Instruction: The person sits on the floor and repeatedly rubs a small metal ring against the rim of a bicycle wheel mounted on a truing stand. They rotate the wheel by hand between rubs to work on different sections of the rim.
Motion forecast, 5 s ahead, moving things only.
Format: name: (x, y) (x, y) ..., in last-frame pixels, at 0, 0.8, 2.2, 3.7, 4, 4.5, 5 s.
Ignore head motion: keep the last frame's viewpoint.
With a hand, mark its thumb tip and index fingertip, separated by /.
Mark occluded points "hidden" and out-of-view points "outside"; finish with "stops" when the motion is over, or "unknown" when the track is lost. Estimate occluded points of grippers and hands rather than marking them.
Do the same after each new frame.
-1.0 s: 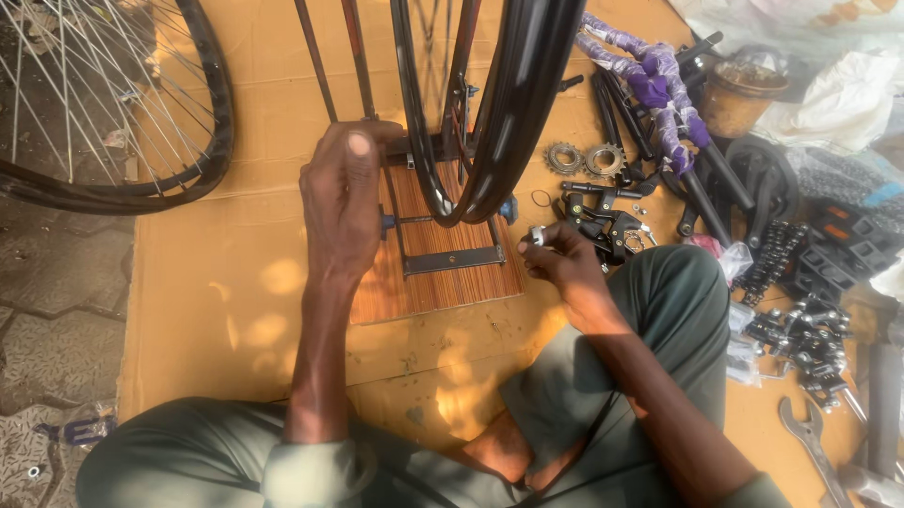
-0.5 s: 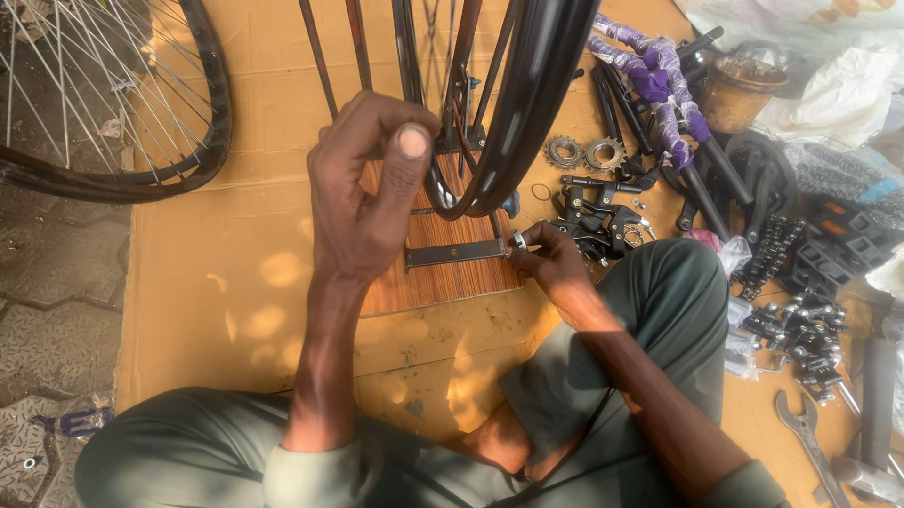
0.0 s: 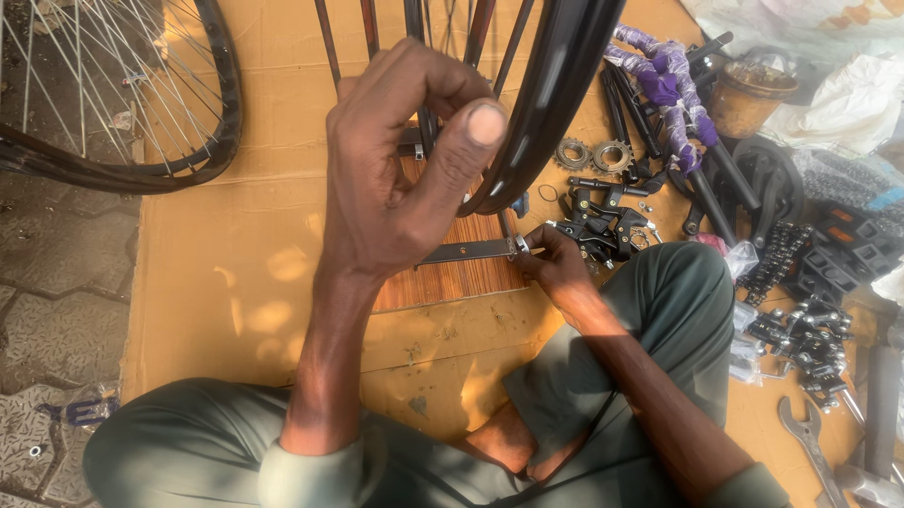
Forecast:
black spoked bicycle wheel with black hub: (523, 85) (532, 81) (532, 78) (469, 63) (471, 59) (486, 53) (524, 34)
small metal ring (spoke key): (521, 246) (517, 249) (517, 250) (535, 234) (544, 225) (548, 147) hidden
left hand: (500, 118)/(475, 131) (544, 154)/(485, 174) (530, 166)/(495, 167) (443, 185)/(442, 180) (442, 189)/(452, 187) (443, 188)/(452, 189) (503, 215)/(485, 165)
right hand: (512, 255)/(516, 250) (510, 258)/(514, 254) (508, 258)/(516, 254) (525, 246)/(534, 243) (536, 233)/(541, 232) (528, 178)/(554, 133) outside

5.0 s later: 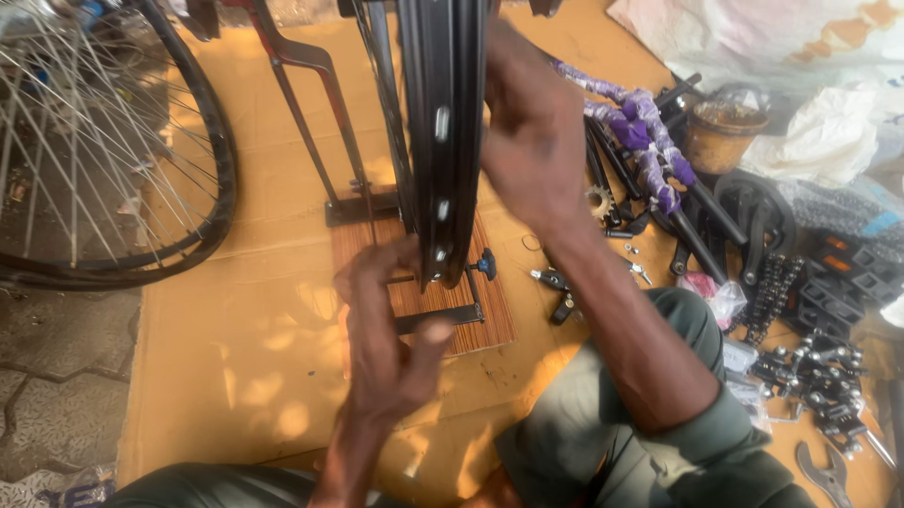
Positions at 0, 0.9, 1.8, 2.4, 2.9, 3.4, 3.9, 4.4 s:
black spoked bicycle wheel with black hub: (438, 134) (437, 96) (427, 70) (426, 83) (430, 89) (426, 89) (440, 88) (440, 95)
left hand: (430, 306)/(421, 251) (438, 239)/(431, 259) (434, 240)/(429, 255) (438, 239)/(433, 248) (441, 236)/(434, 253) (426, 257)/(402, 216) (436, 249)/(433, 242) (436, 248)/(433, 246)
right hand: (430, 108)/(432, 42) outside outside outside outside outside outside outside

